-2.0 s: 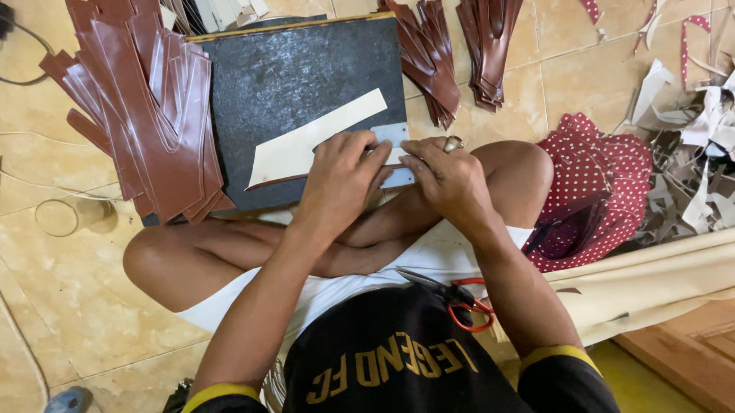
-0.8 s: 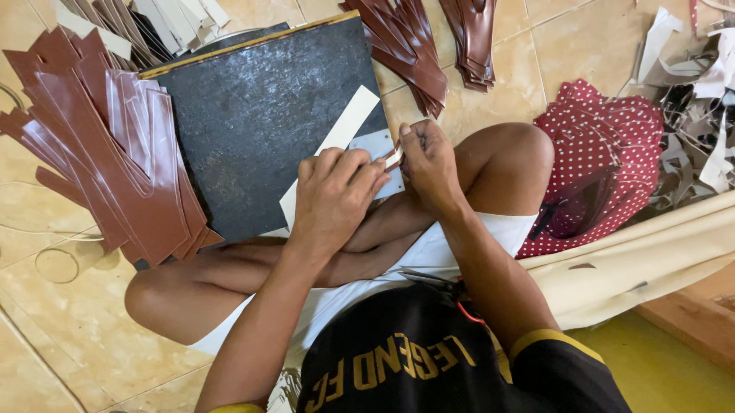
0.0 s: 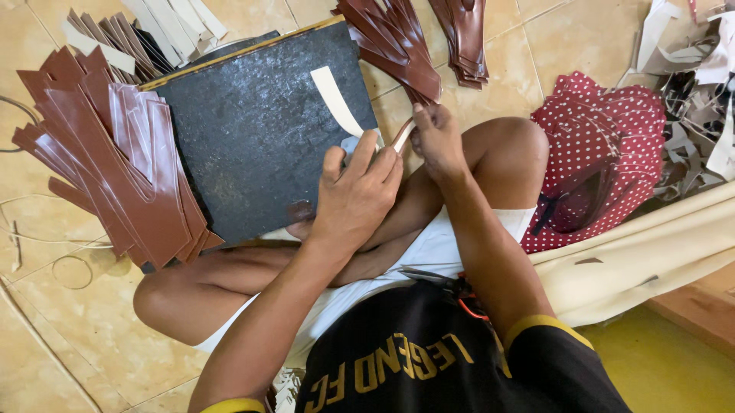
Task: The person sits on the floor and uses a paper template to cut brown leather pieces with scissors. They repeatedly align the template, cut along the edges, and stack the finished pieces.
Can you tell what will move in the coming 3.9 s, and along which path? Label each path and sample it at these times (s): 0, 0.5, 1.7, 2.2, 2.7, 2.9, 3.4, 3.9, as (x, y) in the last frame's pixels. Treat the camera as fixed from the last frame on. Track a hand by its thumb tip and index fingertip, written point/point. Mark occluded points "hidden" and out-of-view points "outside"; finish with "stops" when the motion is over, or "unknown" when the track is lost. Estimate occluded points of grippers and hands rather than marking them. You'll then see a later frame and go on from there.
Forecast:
Y-shaped brown leather piece with cream backing: (370, 143) (364, 167) (384, 169) (380, 173) (392, 165) (393, 151) (395, 142) (406, 126)
left hand: (388, 168)/(392, 154) (372, 189)/(380, 170) (381, 177)/(373, 150) (370, 166)/(368, 147) (372, 174)/(367, 157) (375, 175)/(370, 158) (372, 185)/(367, 171) (388, 173)/(383, 168)
right hand: (422, 104)/(420, 118) (400, 143)/(401, 143) (392, 160)/(397, 130) (398, 165)/(379, 149) (400, 147)/(392, 134) (397, 154)/(386, 137) (406, 174)/(381, 159) (400, 147)/(394, 150)

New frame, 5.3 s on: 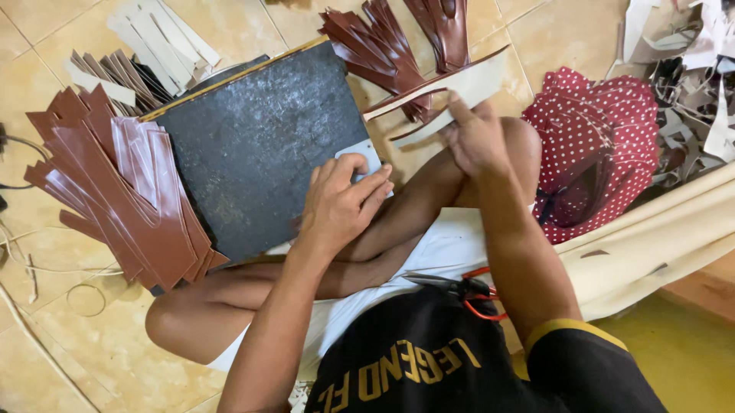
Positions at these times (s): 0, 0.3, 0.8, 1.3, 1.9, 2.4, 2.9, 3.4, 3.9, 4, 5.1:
Y-shaped brown leather piece with cream backing: (457, 91) (389, 168) (279, 198) (262, 210) (269, 202) (348, 193) (364, 188) (390, 171) (404, 149) (404, 147) (391, 61)
left hand: (392, 185)/(391, 166) (384, 183)/(311, 107) (309, 184)/(295, 168) (360, 172)/(355, 157) (356, 175)/(364, 161) (367, 174)/(362, 163) (373, 174)/(365, 168) (379, 179)/(369, 173) (384, 185)/(385, 169) (378, 184)/(379, 170) (226, 171)/(195, 148)
right hand: (454, 92)/(450, 85) (427, 148)/(433, 110) (376, 159)/(373, 146) (378, 162)/(371, 150) (395, 144)/(388, 133) (387, 123)/(391, 139) (385, 118)/(391, 134) (389, 112)/(403, 117) (415, 67)/(417, 73) (433, 48)/(430, 55) (409, 69)/(431, 37)

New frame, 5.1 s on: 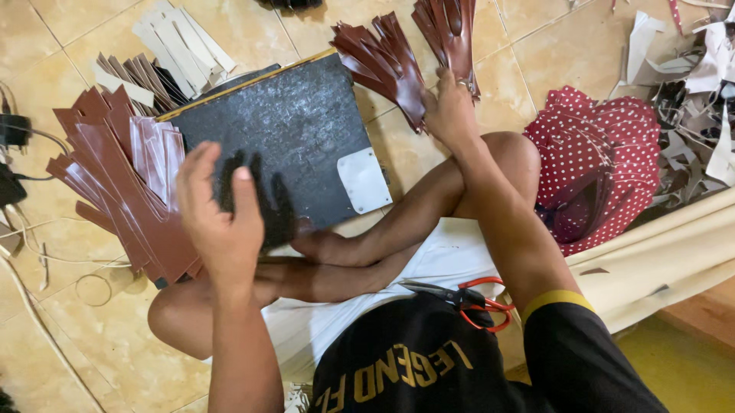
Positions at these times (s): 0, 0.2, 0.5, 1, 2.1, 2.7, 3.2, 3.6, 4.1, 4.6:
Y-shaped brown leather piece with cream backing: (147, 206) (147, 206) (144, 202) (145, 209) (161, 257) (288, 215) (301, 210) (310, 224) (348, 214) (387, 200)
left hand: (242, 178)/(217, 155) (213, 198)/(151, 182) (208, 202)/(139, 191) (187, 202)/(114, 193) (135, 235)/(129, 225) (349, 197)/(332, 167) (377, 194)/(372, 176) (384, 193)/(380, 182) (389, 189)/(381, 180) (391, 189)/(382, 180)
right hand: (418, 94)/(440, 66) (394, 116)/(424, 66) (398, 105)/(425, 68) (424, 106)/(439, 84) (362, 209)/(355, 180) (382, 181)/(376, 159) (400, 174)/(387, 165) (406, 165)/(401, 157) (402, 147)/(402, 160) (401, 139)/(403, 153)

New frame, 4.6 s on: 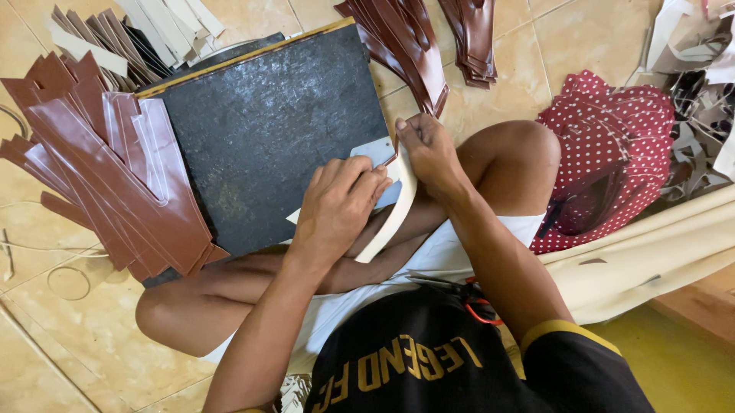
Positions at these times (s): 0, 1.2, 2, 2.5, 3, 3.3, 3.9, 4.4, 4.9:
Y-shaped brown leather piece with cream backing: (385, 195) (390, 180) (395, 174) (276, 197) (277, 195) (283, 200) (315, 194) (364, 163) (393, 159)
left hand: (390, 185)/(380, 175) (399, 188)/(390, 186) (380, 202)/(366, 163) (333, 197)/(327, 169) (377, 198)/(377, 178) (375, 191)/(379, 180) (391, 197)/(388, 178) (397, 204)/(395, 185) (411, 197)/(413, 184)
right hand: (399, 122)/(400, 137) (411, 134)/(419, 129) (401, 241)/(413, 221) (393, 172)/(388, 160) (410, 180)/(393, 170) (418, 176)/(406, 151) (410, 131)/(412, 149) (410, 129)/(412, 143) (433, 110)/(433, 121)

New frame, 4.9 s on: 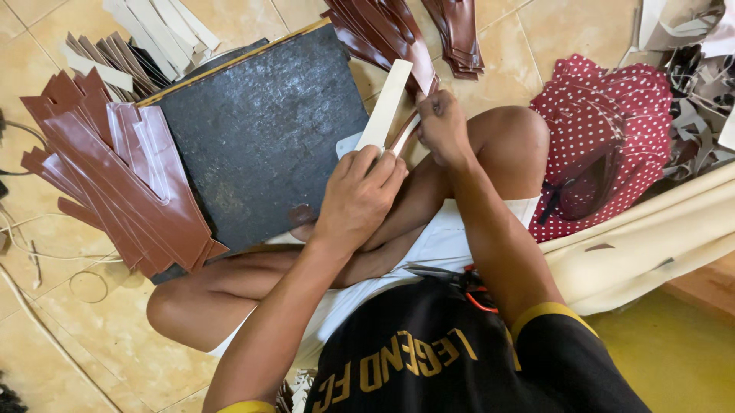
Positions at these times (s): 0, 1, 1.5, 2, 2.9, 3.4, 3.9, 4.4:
Y-shaped brown leather piece with cream backing: (381, 143) (375, 170) (385, 166) (385, 148) (386, 142) (395, 129) (401, 120) (401, 116)
left hand: (397, 175)/(397, 161) (367, 179)/(351, 150) (364, 177)/(356, 155) (365, 180)/(359, 160) (350, 185)/(361, 167) (382, 175)/(378, 163) (390, 179)/(383, 166) (392, 177)/(385, 164)
right hand: (420, 95)/(421, 107) (394, 163)/(374, 152) (396, 156)/(393, 127) (382, 162)/(371, 150) (397, 171)/(373, 161) (390, 144)/(387, 144) (394, 134)/(390, 138) (392, 120)/(389, 127)

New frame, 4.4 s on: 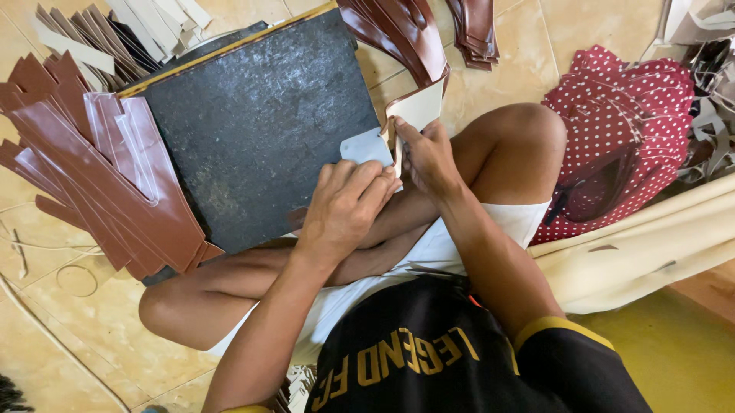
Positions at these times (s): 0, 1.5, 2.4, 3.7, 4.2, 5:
Y-shaped brown leather piece with cream backing: (408, 118) (282, 200) (308, 215) (403, 172) (423, 148) (431, 205)
left hand: (398, 188)/(391, 175) (364, 175)/(364, 155) (378, 173)/(378, 165) (391, 180)/(385, 173) (395, 187)/(402, 168) (415, 208)/(398, 155)
right hand: (397, 118)/(393, 125) (388, 161)/(378, 147) (395, 126)/(402, 140) (395, 96)/(409, 99) (467, 34)/(461, 48) (485, 145)/(439, 139)

